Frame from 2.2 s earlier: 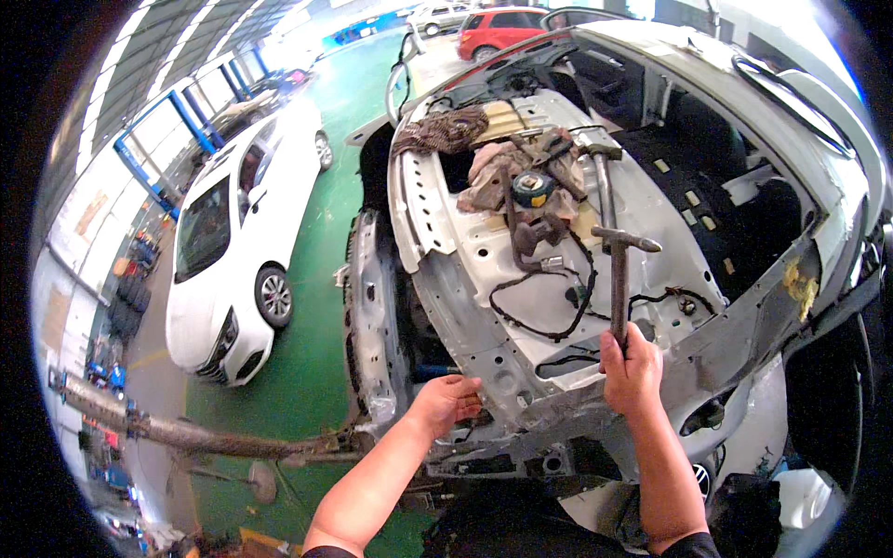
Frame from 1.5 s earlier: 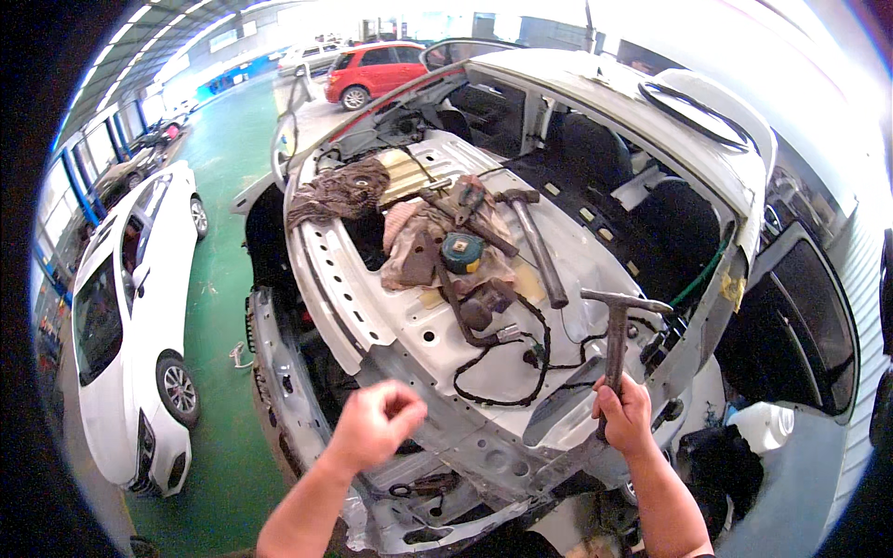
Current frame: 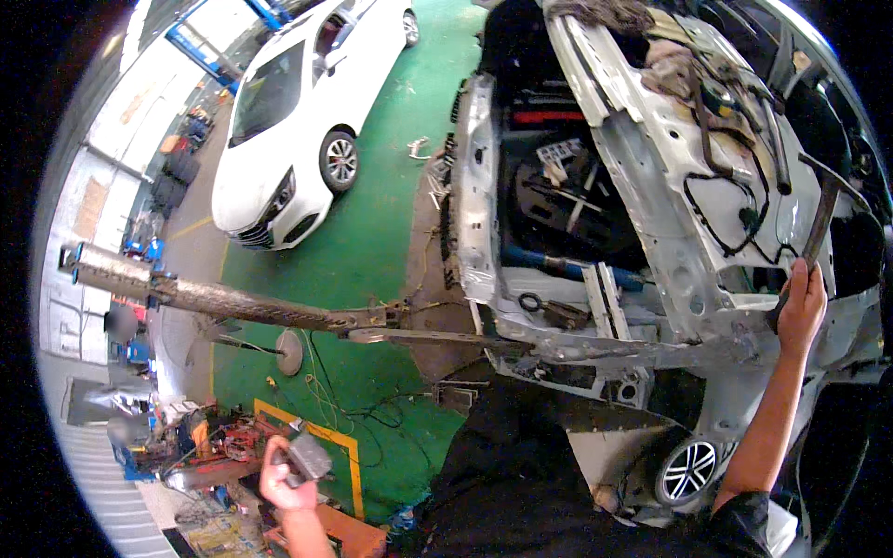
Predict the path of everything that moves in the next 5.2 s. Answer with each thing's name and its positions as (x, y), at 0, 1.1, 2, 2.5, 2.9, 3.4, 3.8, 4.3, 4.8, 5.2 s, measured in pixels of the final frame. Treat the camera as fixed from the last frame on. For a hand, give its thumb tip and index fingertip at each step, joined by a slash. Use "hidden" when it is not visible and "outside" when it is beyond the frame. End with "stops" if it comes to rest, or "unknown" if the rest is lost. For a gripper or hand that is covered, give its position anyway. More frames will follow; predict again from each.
steel body hammer: (820, 223) (398, 272) (414, 279) (439, 256) (479, 204) (577, 254) (604, 245) (603, 240) (591, 242) (578, 242)
metal dolly block: (306, 459) (326, 264) (318, 176) (414, 114) (590, 146) (678, 216) (686, 211) stops
left hand: (275, 465)/(280, 444) (312, 256)/(323, 255) (315, 158)/(332, 167) (405, 108)/(424, 103) (583, 132)/(600, 137) (686, 224)/(690, 227) (696, 222)/(700, 228) (693, 218)/(700, 223) (702, 220)/(710, 225) (701, 223)/(708, 228)
right hand: (800, 259)/(793, 269) (386, 307)/(404, 320) (396, 302)/(408, 321) (409, 279)/(413, 299) (434, 215)/(432, 225) (556, 232)/(561, 218) (575, 228)/(583, 205) (579, 221)/(566, 204) (582, 230)/(572, 214) (579, 224)/(572, 206)

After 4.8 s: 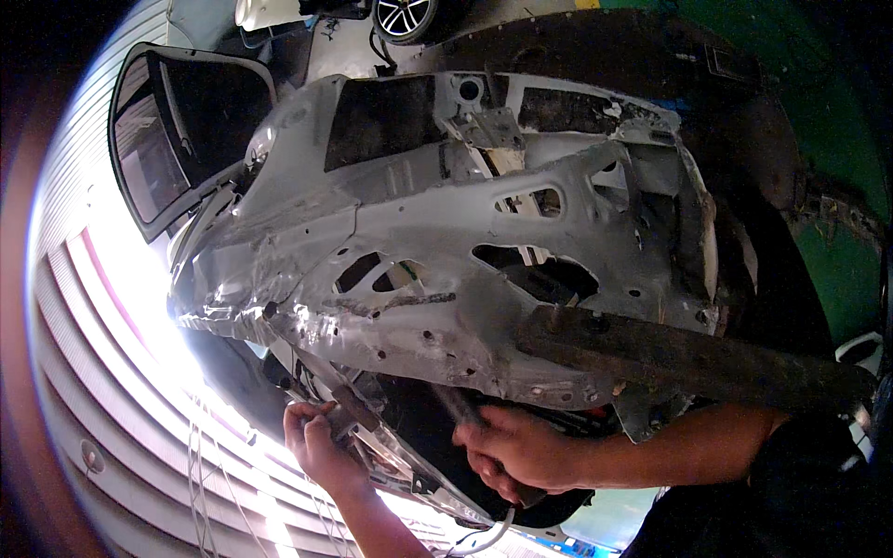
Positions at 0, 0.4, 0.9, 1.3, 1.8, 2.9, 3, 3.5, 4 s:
steel body hammer: (458, 405) (481, 401) (435, 409) (490, 410) (436, 420) (515, 473) (499, 457) (432, 405) (500, 454)
metal dolly block: (339, 420) (338, 416) (336, 418) (335, 417) (336, 416) (327, 410) (324, 405) (322, 403) (315, 395)
left hand: (316, 421)/(313, 409) (316, 421)/(313, 408) (311, 416)/(312, 409) (312, 424)/(311, 413) (309, 423)/(309, 411) (305, 414)/(302, 403) (304, 412)/(299, 400) (296, 404)/(294, 393) (291, 401)/(290, 390)
right hand: (458, 432)/(469, 452) (459, 442)/(465, 461) (453, 443)/(460, 463) (470, 425)/(477, 454) (453, 457)/(462, 477) (448, 406)/(454, 432) (450, 397)/(456, 427) (433, 427)/(449, 454) (455, 397)/(471, 430)

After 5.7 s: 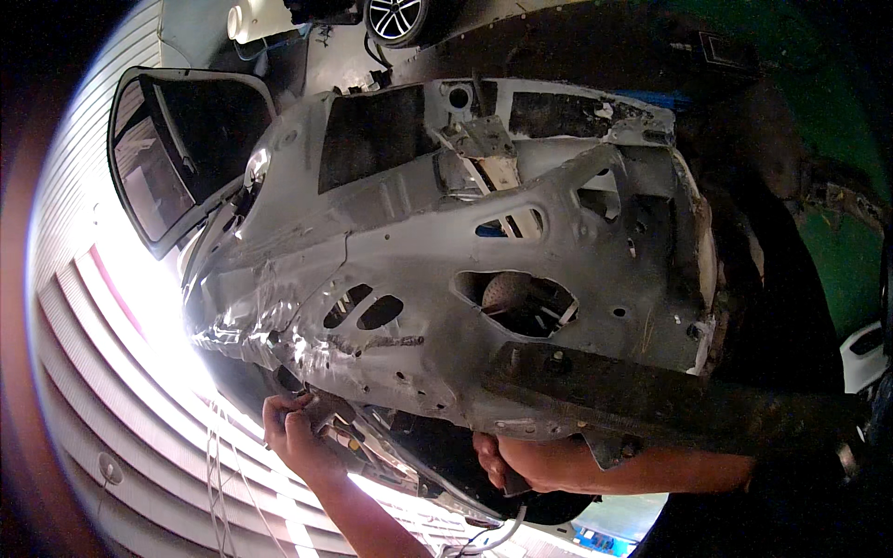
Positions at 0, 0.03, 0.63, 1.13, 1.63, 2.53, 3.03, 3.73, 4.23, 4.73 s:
steel body hammer: (513, 481) (511, 484) (358, 454) (421, 417) (476, 455) (386, 394) (467, 406) (445, 386) (446, 406) (478, 400)
metal dolly block: (318, 410) (318, 411) (314, 406) (311, 414) (309, 407) (320, 397) (324, 403) (355, 425) (402, 459) (398, 457)
left hand: (297, 419)/(295, 407) (297, 419)/(295, 407) (291, 408)/(303, 412) (268, 413)/(292, 406) (267, 404)/(293, 403) (271, 396)/(300, 396) (277, 405)/(306, 405) (312, 428)/(337, 427) (379, 462)/(388, 462) (371, 457)/(382, 458)
right hand: (463, 425)/(467, 454) (461, 426)/(466, 456) (388, 479)/(399, 497) (415, 421)/(425, 448) (427, 397)/(433, 428) (395, 399)/(396, 430) (449, 381)/(449, 408) (453, 407)/(458, 431) (476, 422)/(475, 450) (501, 428)/(502, 449)

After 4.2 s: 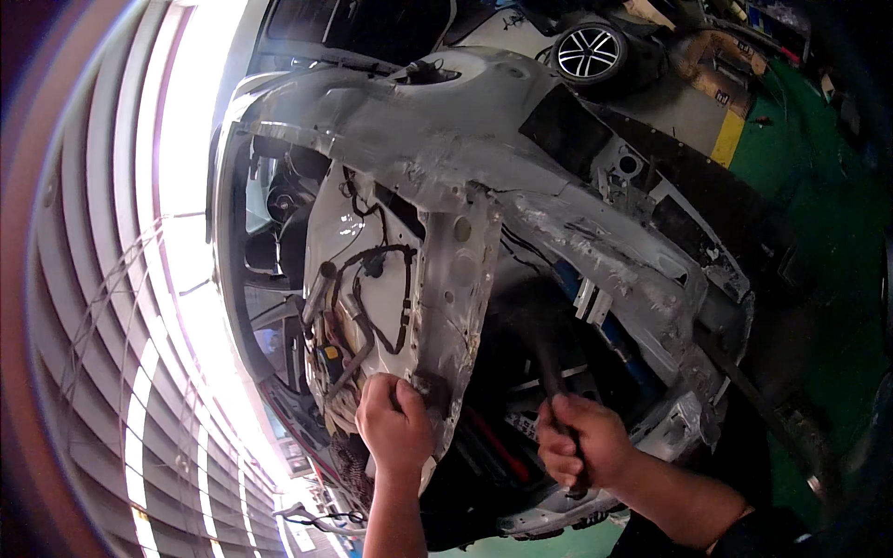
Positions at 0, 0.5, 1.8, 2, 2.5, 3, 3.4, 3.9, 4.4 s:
steel body hammer: (548, 363) (569, 375) (519, 401) (553, 395) (525, 393) (616, 439) (655, 453) (642, 514) (621, 447)
metal dolly block: (426, 392) (426, 388) (413, 380) (410, 384) (407, 387) (442, 442) (592, 522) (568, 508) (554, 436)
left hand: (400, 381)/(401, 387) (397, 370)/(400, 378) (379, 356)/(395, 364) (381, 361)/(393, 365) (384, 361)/(394, 369) (428, 445)/(426, 448) (572, 526)/(594, 512) (568, 520)/(581, 494) (527, 449)/(546, 416)
right hand: (565, 391)/(549, 416) (569, 410)/(555, 430) (528, 436)/(516, 458) (539, 424)/(527, 447) (529, 426)/(516, 446) (612, 493)/(618, 497) (655, 501)/(669, 503) (640, 556)/(654, 557) (623, 517)/(647, 511)

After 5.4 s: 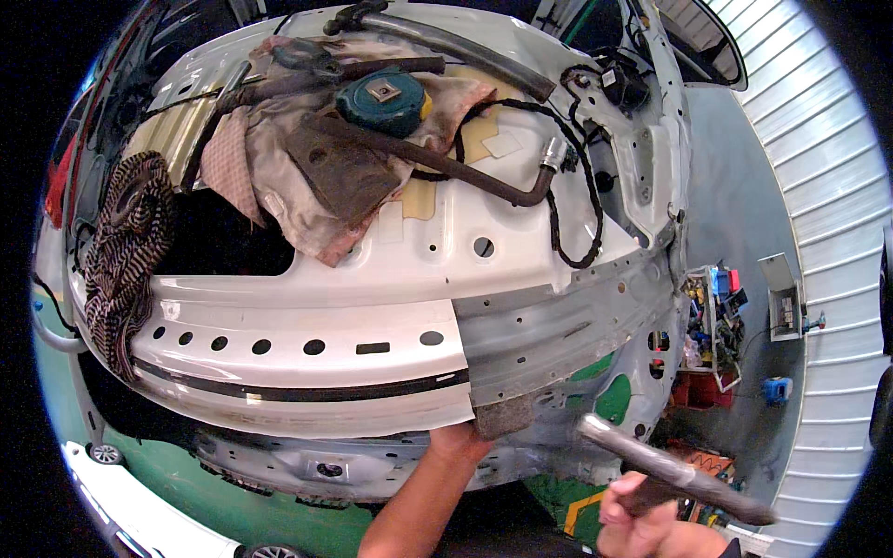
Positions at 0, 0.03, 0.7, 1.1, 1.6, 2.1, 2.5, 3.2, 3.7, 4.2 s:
steel body hammer: (661, 480) (629, 471) (655, 458) (655, 446) (583, 419) (645, 436) (660, 435) (702, 436) (684, 385) (702, 429)
metal dolly block: (504, 417) (505, 417) (495, 418) (509, 412) (520, 409) (526, 405) (535, 401) (557, 392) (573, 382) (581, 380)
left hand: (428, 366)/(486, 337) (431, 365)/(488, 339) (422, 371)/(474, 338) (444, 371)/(484, 341) (451, 366)/(496, 328) (456, 367)/(504, 331) (471, 365)/(511, 329) (499, 353)/(534, 328) (520, 348)/(557, 322) (531, 342)/(568, 323)
right hand: (584, 504)/(594, 484) (578, 503)/(587, 485) (593, 486)/(604, 467) (609, 471)/(620, 454) (601, 463)/(611, 446) (613, 470)/(626, 451) (620, 462)/(633, 443) (651, 452)/(663, 432) (667, 433)/(674, 419) (657, 439)/(665, 424)

